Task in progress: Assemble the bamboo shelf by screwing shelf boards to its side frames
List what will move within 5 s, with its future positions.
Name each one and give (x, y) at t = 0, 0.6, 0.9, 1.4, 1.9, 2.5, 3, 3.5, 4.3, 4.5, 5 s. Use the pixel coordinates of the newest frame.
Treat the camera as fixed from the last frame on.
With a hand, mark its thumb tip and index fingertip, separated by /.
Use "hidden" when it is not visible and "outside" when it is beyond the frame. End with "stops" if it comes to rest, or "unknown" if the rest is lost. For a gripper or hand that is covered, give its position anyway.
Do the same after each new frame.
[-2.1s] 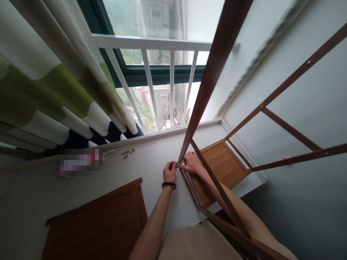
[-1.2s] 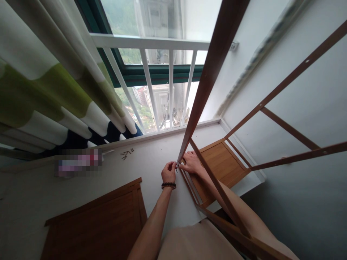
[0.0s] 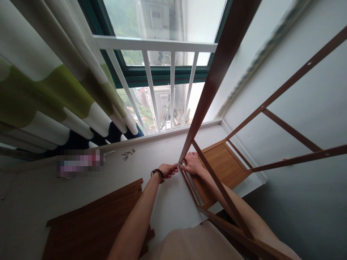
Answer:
small L-shaped metal hex key: (177, 166) (174, 160) (175, 163) (176, 166) (177, 166) (178, 165) (176, 162) (178, 167) (175, 162) (174, 158) (175, 163)
left hand: (178, 164)/(177, 170) (178, 163)/(171, 156) (178, 163)/(178, 159) (177, 166)/(176, 164) (179, 166)/(177, 163) (179, 166)/(177, 165) (175, 160)/(174, 158) (177, 164)/(178, 162) (177, 162)/(177, 163) (176, 160)/(174, 157) (175, 168)/(179, 167)

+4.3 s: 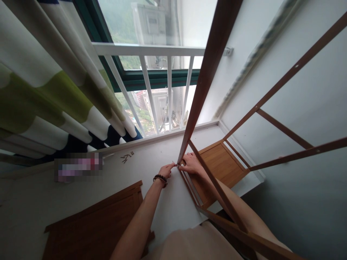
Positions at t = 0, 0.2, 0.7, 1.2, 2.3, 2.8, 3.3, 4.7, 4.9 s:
small L-shaped metal hex key: (174, 163) (173, 160) (174, 164) (174, 166) (173, 180) (173, 166) (175, 168) stops
left hand: (175, 163)/(176, 165) (175, 161)/(173, 159) (174, 169)/(178, 168) (174, 168)/(174, 165) (171, 174)/(171, 174) (174, 165)/(172, 166) (176, 166)/(177, 164) (177, 166)/(177, 164) (176, 165)/(176, 168)

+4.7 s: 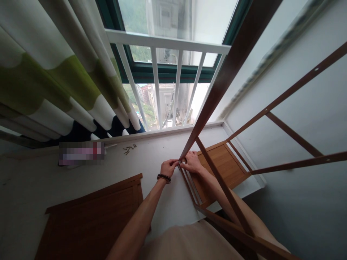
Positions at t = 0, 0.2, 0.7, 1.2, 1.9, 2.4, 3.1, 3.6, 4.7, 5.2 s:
left hand: (178, 162)/(179, 160) (177, 161)/(178, 165) (179, 162)/(176, 162) (178, 162)/(176, 161) (178, 164)/(176, 161) (177, 158)/(175, 158) (177, 161)/(176, 160) (179, 163)/(179, 166) (178, 162)/(178, 162) (177, 161)/(170, 159)

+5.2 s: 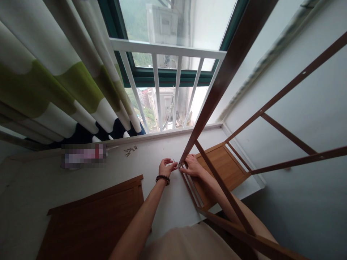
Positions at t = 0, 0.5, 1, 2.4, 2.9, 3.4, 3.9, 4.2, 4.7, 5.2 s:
left hand: (177, 162)/(170, 160) (179, 166)/(179, 164) (179, 168)/(175, 164) (176, 166)/(177, 164) (177, 164)/(179, 162) (171, 164)/(179, 168) (169, 157)/(177, 160) (170, 162)/(179, 169) (168, 160)/(179, 165) (167, 157)/(178, 159)

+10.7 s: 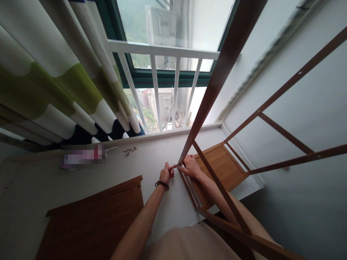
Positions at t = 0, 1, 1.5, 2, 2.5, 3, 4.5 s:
left hand: (167, 160)/(178, 165) (168, 164)/(179, 166) (166, 160)/(177, 162) (165, 158)/(177, 161) (171, 160)/(178, 163) (176, 165)/(176, 163) (169, 160)/(175, 161)

